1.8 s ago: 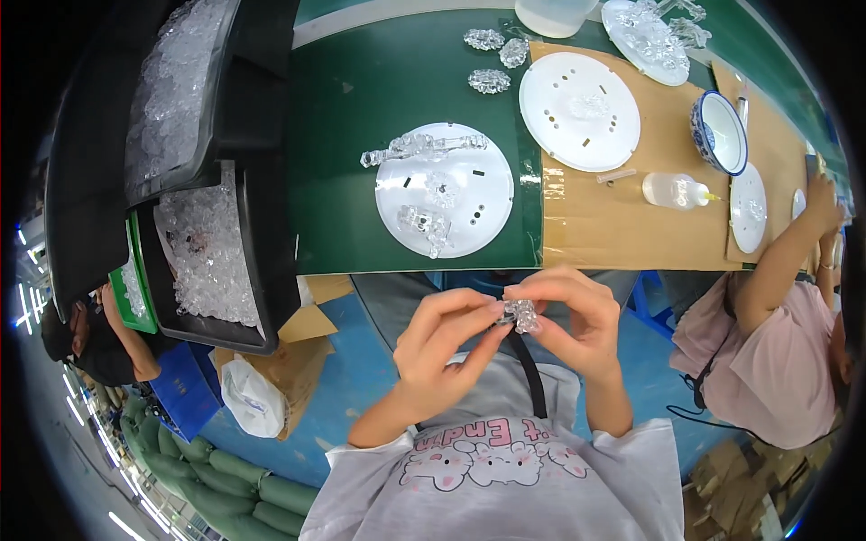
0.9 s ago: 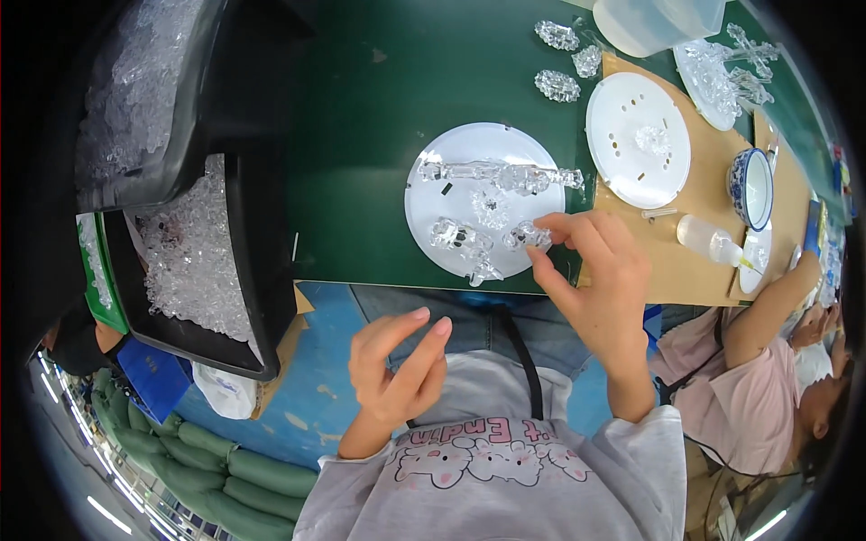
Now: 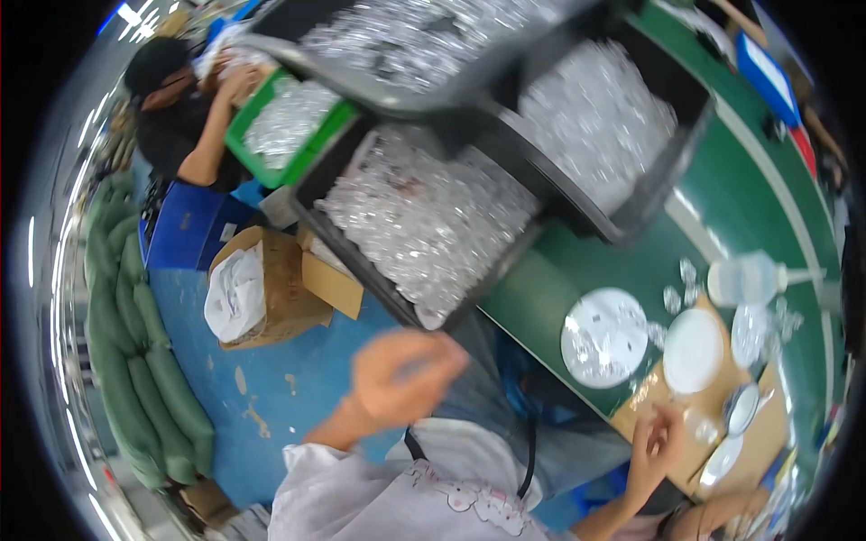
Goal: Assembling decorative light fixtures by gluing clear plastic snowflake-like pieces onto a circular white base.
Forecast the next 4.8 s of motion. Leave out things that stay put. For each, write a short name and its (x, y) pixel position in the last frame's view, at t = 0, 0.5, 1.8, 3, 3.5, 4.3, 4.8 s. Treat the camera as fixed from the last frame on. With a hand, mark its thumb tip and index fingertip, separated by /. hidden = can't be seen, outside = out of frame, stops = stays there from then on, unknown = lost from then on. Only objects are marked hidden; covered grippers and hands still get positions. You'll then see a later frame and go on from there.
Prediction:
clear plastic figurine: hidden hidden (544, 361) (551, 273) (564, 293) stops
left hand: (426, 363)/(445, 352) (287, 140)/(287, 119) (529, 354)/(539, 337) (546, 268)/(544, 255) (556, 291)/(561, 280) (557, 297)/(567, 288) (551, 295)/(562, 284)
right hand: (640, 421)/(655, 405) (652, 429)/(668, 414) (563, 434)/(583, 409) (597, 450)/(613, 437) (606, 450)/(620, 440) stops

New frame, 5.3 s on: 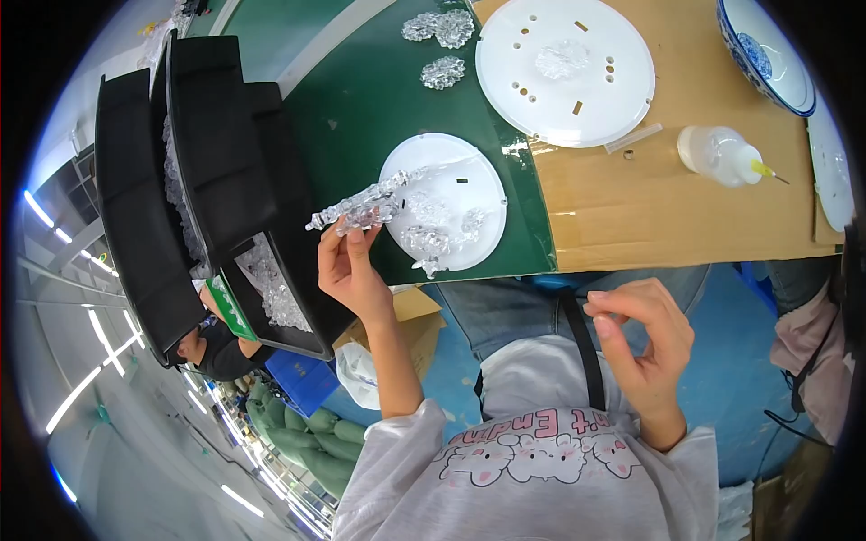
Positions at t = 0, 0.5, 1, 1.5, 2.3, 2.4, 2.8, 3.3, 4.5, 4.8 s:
clear plastic figurine: (367, 215) (380, 214) (384, 211) (369, 222) (367, 228) (369, 228) (372, 231) (370, 228) (396, 189) (393, 191)
left hand: (352, 230)/(347, 218) (366, 229)/(356, 217) (371, 226)/(361, 215) (383, 228)/(353, 215) (385, 225)/(356, 213) (384, 223)/(356, 212) (390, 224)/(361, 215) (389, 223)/(366, 207) (411, 192)/(386, 177) (409, 194)/(385, 179)
right hand: (602, 315)/(601, 297) (605, 309)/(607, 292) (608, 306)/(607, 289) (609, 297)/(608, 277) (613, 293)/(616, 269) (613, 291)/(616, 269) (612, 288)/(615, 269) (615, 281)/(615, 260) (560, 231)/(549, 204) (549, 240)/(540, 208)

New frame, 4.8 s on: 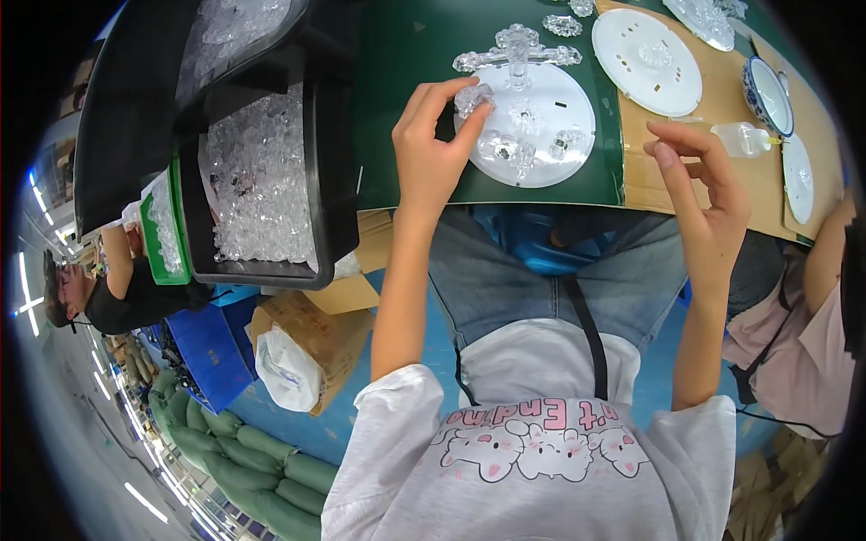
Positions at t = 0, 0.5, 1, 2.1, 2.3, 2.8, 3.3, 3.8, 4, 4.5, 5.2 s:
clear plastic figurine: (474, 100) (476, 96) (474, 98) (484, 135) (494, 132) (483, 124) (439, 143) (423, 149) (420, 151) hidden hidden
clear plastic cross: (517, 57) (517, 57) (517, 57) (517, 76) (520, 76) (506, 78) stops
left hand: (488, 109)/(473, 85) (489, 108)/(476, 82) (486, 113)/(469, 87) (488, 142)/(478, 118) (492, 148)/(481, 121) (483, 153)/(471, 132) (431, 161)/(417, 136) (421, 158)/(390, 147) (419, 160)/(387, 148) (431, 162)/(403, 140) (447, 158)/(427, 142)
right hand: (665, 152)/(658, 129) (657, 149)/(648, 123) (656, 149)/(648, 128) (595, 98)/(591, 67) (595, 106)/(594, 75) (630, 126)/(637, 94) (650, 184)/(649, 170) (638, 189)/(646, 174) (644, 184)/(648, 162) stops

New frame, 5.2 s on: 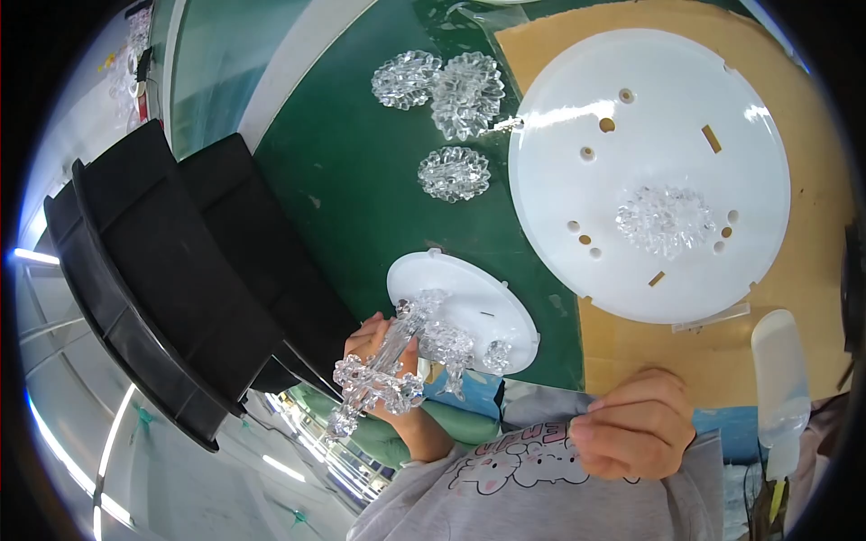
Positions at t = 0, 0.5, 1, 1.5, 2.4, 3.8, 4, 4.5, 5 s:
clear plastic figurine: hidden (403, 311) (363, 401) (340, 371) hidden hidden hidden hidden hidden
left hand: (412, 328)/(388, 323) (424, 320)/(393, 307) (382, 386)/(354, 376) (468, 359)/(440, 360) (497, 340)/(463, 333) (488, 352)/(466, 327) stops
right hand: (578, 421)/(572, 428) (576, 424)/(556, 431) (371, 423)/(329, 412) (351, 376)/(329, 364) (389, 336)/(367, 322) (398, 320)/(379, 307) (392, 315)/(373, 304) (389, 307)/(371, 297) (396, 309)/(372, 303)

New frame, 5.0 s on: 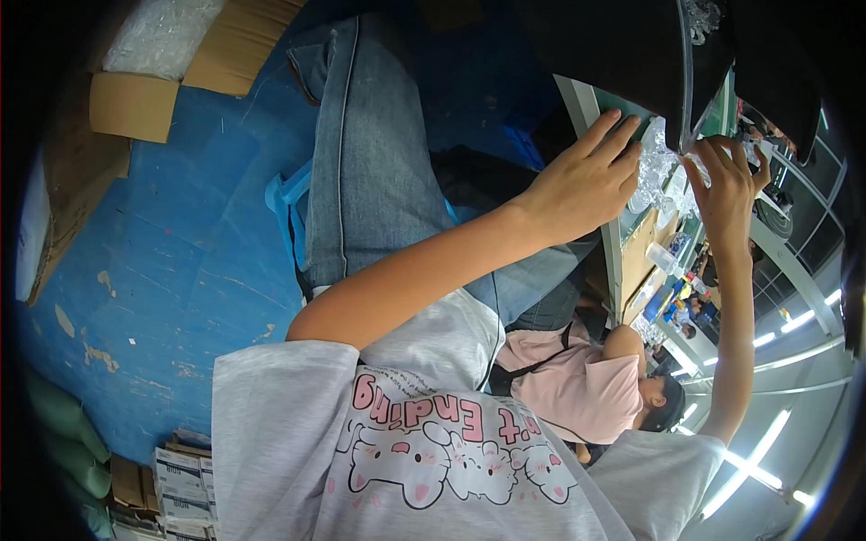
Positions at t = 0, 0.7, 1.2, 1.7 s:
left hand: (617, 188)/(625, 163) (615, 189)/(624, 164) (606, 186)/(623, 162) (592, 182)/(615, 156)
right hand: (689, 156)/(692, 143) (682, 160)/(682, 145) (670, 155)/(668, 137) (669, 155)/(664, 134)

